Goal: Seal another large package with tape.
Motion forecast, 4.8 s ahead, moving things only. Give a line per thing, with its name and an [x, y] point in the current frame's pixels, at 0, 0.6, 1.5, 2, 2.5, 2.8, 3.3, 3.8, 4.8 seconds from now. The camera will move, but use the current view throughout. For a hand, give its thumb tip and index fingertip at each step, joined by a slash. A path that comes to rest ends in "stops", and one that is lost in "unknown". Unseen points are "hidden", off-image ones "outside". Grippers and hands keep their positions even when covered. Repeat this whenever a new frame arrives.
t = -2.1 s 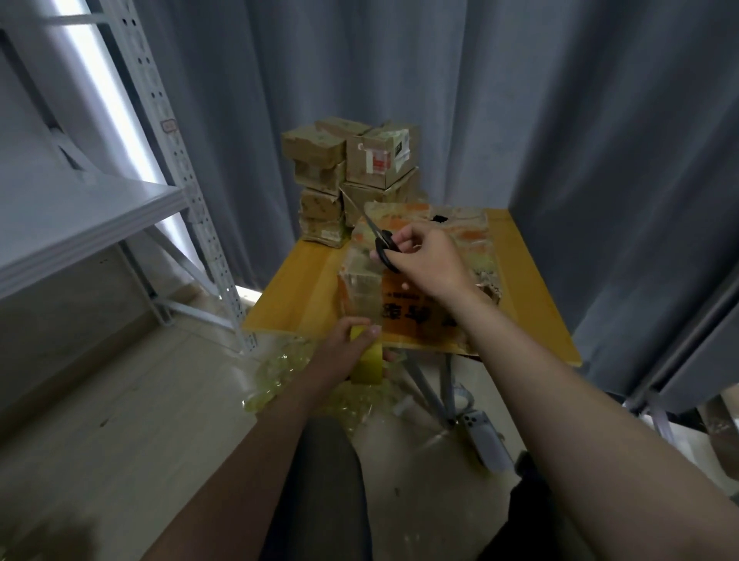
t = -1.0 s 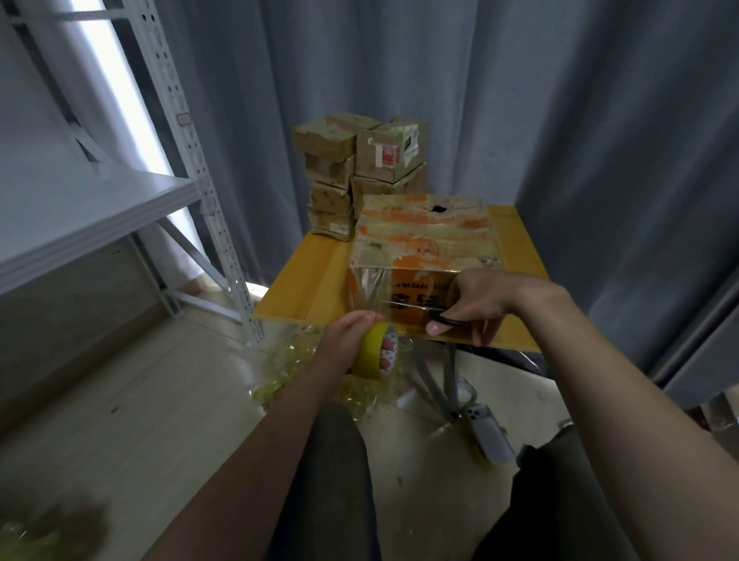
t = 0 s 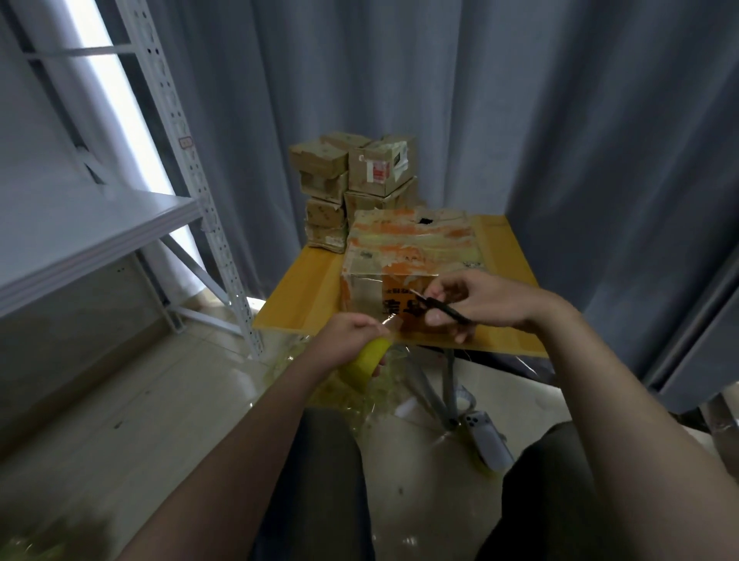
black-handled scissors: [432, 302] [508, 319] [500, 316] stops
yellow tape roll: [366, 361] [428, 338] [322, 318] [348, 303] [433, 298] [439, 327] [429, 256] [422, 227] [428, 229]
left hand: [381, 328]/[386, 337] [444, 303]/[448, 313] [332, 281]/[338, 290] [347, 272]/[359, 271] [463, 257]/[457, 264] [469, 287]/[467, 296] [447, 218]/[451, 242] [421, 196]/[437, 214] [426, 195]/[438, 219]
right hand: [425, 322]/[429, 313] [496, 320]/[512, 339] [364, 289]/[356, 254] [359, 241]/[355, 245] [443, 234]/[441, 233] [477, 175]/[472, 183] [434, 163]/[434, 173] [415, 201]/[418, 203] [414, 202]/[435, 213]

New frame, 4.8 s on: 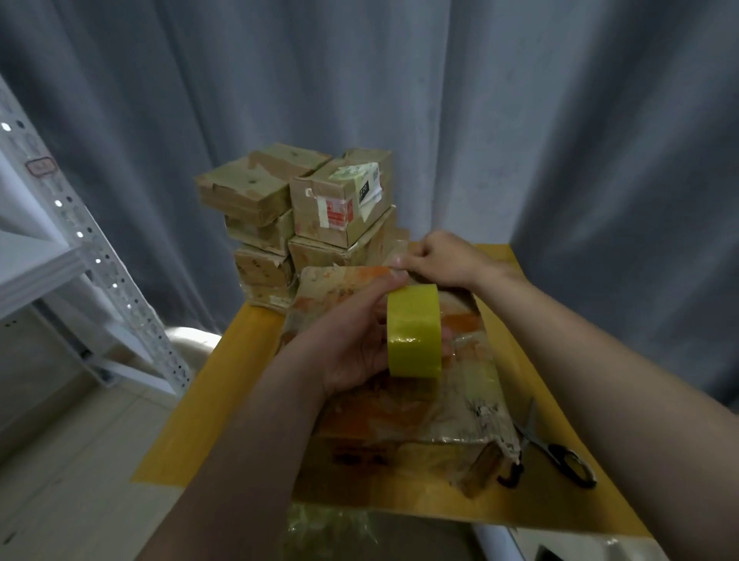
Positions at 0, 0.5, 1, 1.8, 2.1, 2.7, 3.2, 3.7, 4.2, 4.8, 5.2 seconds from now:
yellow tape roll: [415, 331] [414, 330] [413, 327] [438, 389] [441, 492] outside [431, 521] [429, 530] [426, 522] [428, 516] [424, 533]
large orange-printed cardboard box: [398, 382] [398, 382] [398, 382] [398, 382] [398, 382] [398, 382] [398, 382] [398, 382] [398, 382] [398, 382] [377, 402]
left hand: [410, 276]/[431, 306] [405, 273]/[428, 307] [386, 259]/[427, 300] [444, 328]/[445, 348] [475, 403]/[429, 392] [459, 480]/[407, 498] [426, 456]/[416, 454] [460, 481]/[437, 442] [427, 468]/[425, 456] [429, 435]/[409, 425] [305, 441]/[288, 442]
right hand: [391, 259]/[423, 276] [403, 293]/[408, 278] [414, 303]/[406, 258] [408, 301]/[408, 262] [388, 302]/[405, 266] [388, 306]/[404, 266] [359, 348]/[391, 303] [354, 392]/[394, 342] [357, 292]/[393, 260] [346, 394]/[385, 337] [494, 408]/[516, 383]

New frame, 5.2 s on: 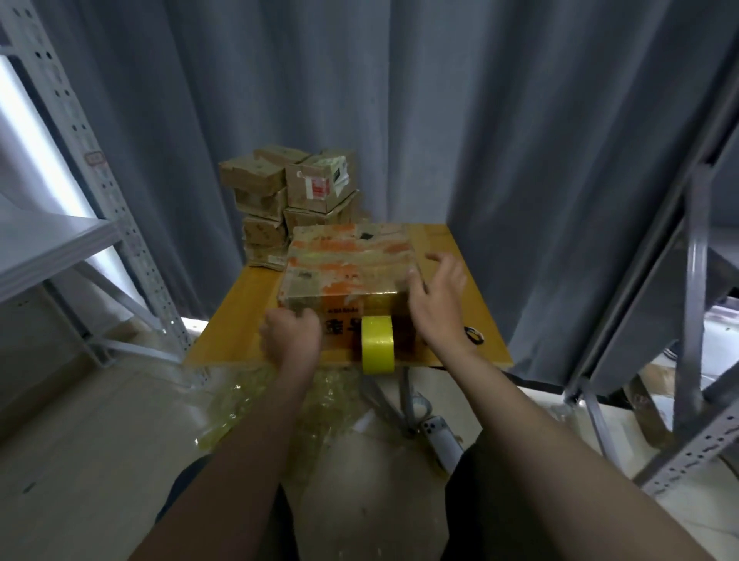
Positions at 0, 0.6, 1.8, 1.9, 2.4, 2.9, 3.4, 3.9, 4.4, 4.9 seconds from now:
yellow tape roll: [378, 344] [385, 279] [375, 195] [378, 212] [390, 267] [388, 301] [393, 303] [393, 303] [393, 303] [372, 224]
left hand: [308, 308]/[296, 318] [300, 279]/[289, 269] [382, 265]/[355, 223] [381, 265]/[357, 219] [375, 269]/[361, 211] [369, 276]/[357, 207] [368, 266]/[363, 211] [368, 266]/[364, 223] [328, 254]/[287, 215] [285, 232]/[263, 235]
right hand: [410, 269]/[423, 262] [424, 259]/[402, 269] [382, 207]/[392, 216] [385, 205]/[396, 224] [393, 240]/[417, 278] [386, 292]/[398, 309] [327, 213]/[358, 210] [332, 196]/[361, 195] [449, 244]/[444, 244] [404, 238]/[383, 248]

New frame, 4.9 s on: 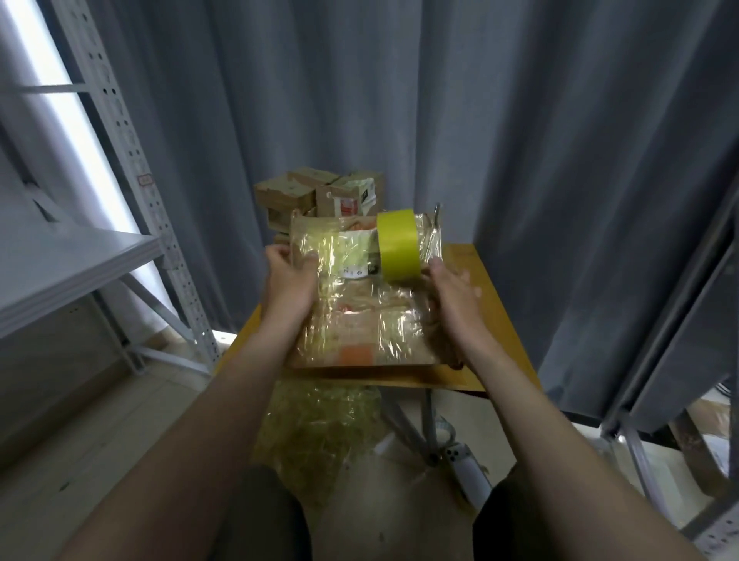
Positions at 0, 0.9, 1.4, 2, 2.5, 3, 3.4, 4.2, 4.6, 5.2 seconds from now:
yellow tape roll: [398, 244] [389, 263] [401, 313] [399, 373] [400, 369] [400, 369] [400, 369] [400, 369] [386, 227] [388, 194]
large orange-printed cardboard box: [367, 291] [370, 315] [368, 317] [369, 316] [366, 314] [366, 314] [366, 314] [368, 317] [360, 273] [366, 282]
left hand: [314, 251]/[293, 253] [401, 318]/[380, 281] [383, 326]/[380, 280] [387, 333]/[375, 281] [388, 326]/[381, 282] [369, 336]/[376, 287] [366, 336]/[374, 296] [342, 342]/[297, 335] [332, 248]/[289, 221] [383, 251]/[371, 218]
right hand: [431, 259]/[409, 268] [397, 236]/[394, 264] [392, 280]/[390, 304] [396, 353]/[390, 366] [352, 305]/[372, 289] [348, 268]/[379, 254] [345, 258]/[378, 255] [441, 326]/[413, 350] [417, 238]/[400, 237] [395, 209]/[398, 216]

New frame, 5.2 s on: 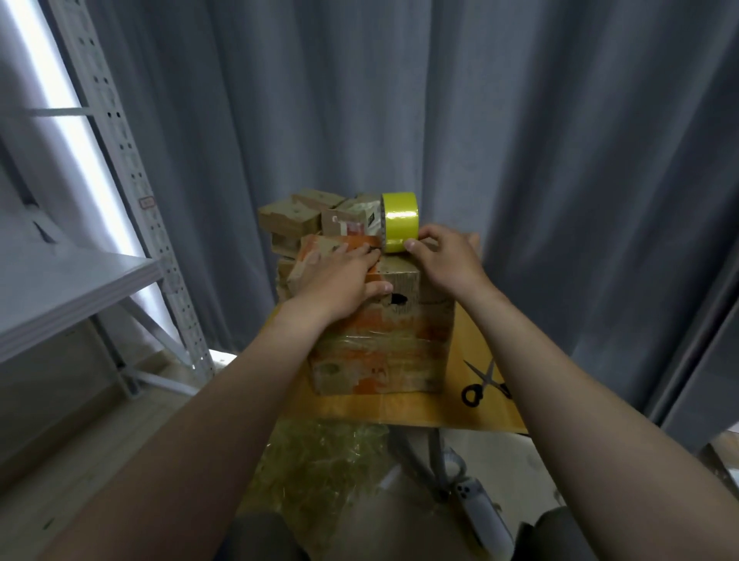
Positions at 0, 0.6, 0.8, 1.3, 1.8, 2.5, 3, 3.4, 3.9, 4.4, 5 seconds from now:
yellow tape roll: [400, 222] [399, 285] [400, 299] [396, 331] [396, 331] [396, 331] [394, 326] [404, 268] [384, 277] [394, 323] [402, 387]
large orange-printed cardboard box: [375, 315] [374, 315] [374, 316] [373, 315] [375, 316] [375, 316] [374, 317] [373, 328] [375, 344] [368, 344] [370, 338]
left hand: [394, 282]/[381, 245] [381, 268]/[380, 240] [385, 271]/[376, 241] [381, 282]/[374, 239] [368, 287]/[372, 256] [375, 285]/[373, 246] [343, 328]/[331, 313] [339, 286]/[339, 276] [398, 359]/[372, 310] [395, 367]/[379, 312] [380, 364]/[367, 314]
right hand: [407, 238]/[409, 244] [399, 256]/[404, 273] [406, 275]/[408, 288] [415, 280]/[423, 267] [347, 231]/[360, 246] [361, 268]/[377, 244] [405, 337]/[399, 328] [396, 280]/[402, 290] [388, 281]/[391, 291] [387, 290]/[390, 308] [399, 354]/[401, 364]

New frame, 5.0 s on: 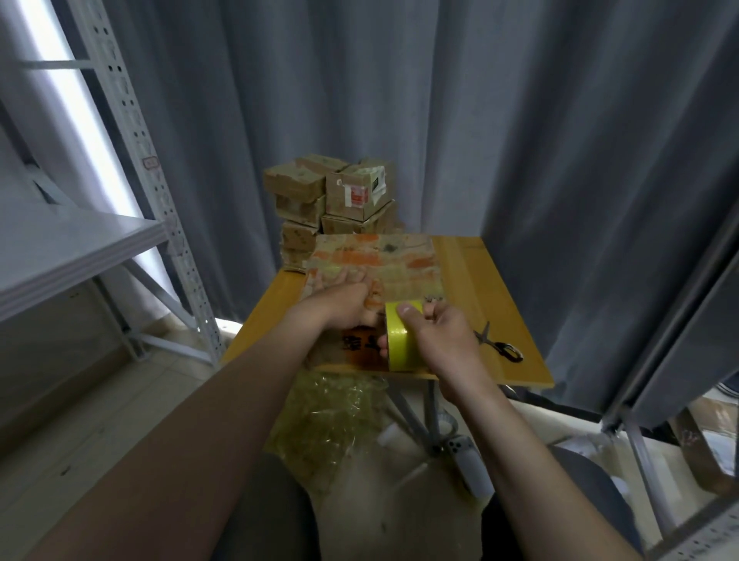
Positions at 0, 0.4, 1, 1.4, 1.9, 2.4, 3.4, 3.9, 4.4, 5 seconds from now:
black-handled scissors: [488, 342] [488, 342] [488, 342] [488, 342] [488, 342] [488, 342] [488, 342] [488, 346] [499, 313] [442, 369]
yellow tape roll: [404, 335] [401, 358] [401, 361] [401, 361] [401, 361] [401, 361] [407, 395] [409, 394] [403, 398] [399, 400]
left hand: [383, 319]/[371, 273] [392, 321]/[371, 271] [381, 330]/[371, 273] [375, 334]/[378, 280] [376, 334]/[373, 271] [380, 334]/[380, 276] [408, 358]/[413, 361] [411, 355]/[414, 352] [407, 362]/[410, 364] [406, 362]/[409, 365]
right hand: [403, 303]/[405, 314] [401, 327]/[394, 340] [376, 300]/[390, 275] [358, 268]/[377, 262] [357, 243]/[384, 231] [366, 286]/[374, 278] [481, 305]/[482, 303] [468, 342]/[508, 353] [482, 315]/[477, 327] [435, 377]/[448, 371]

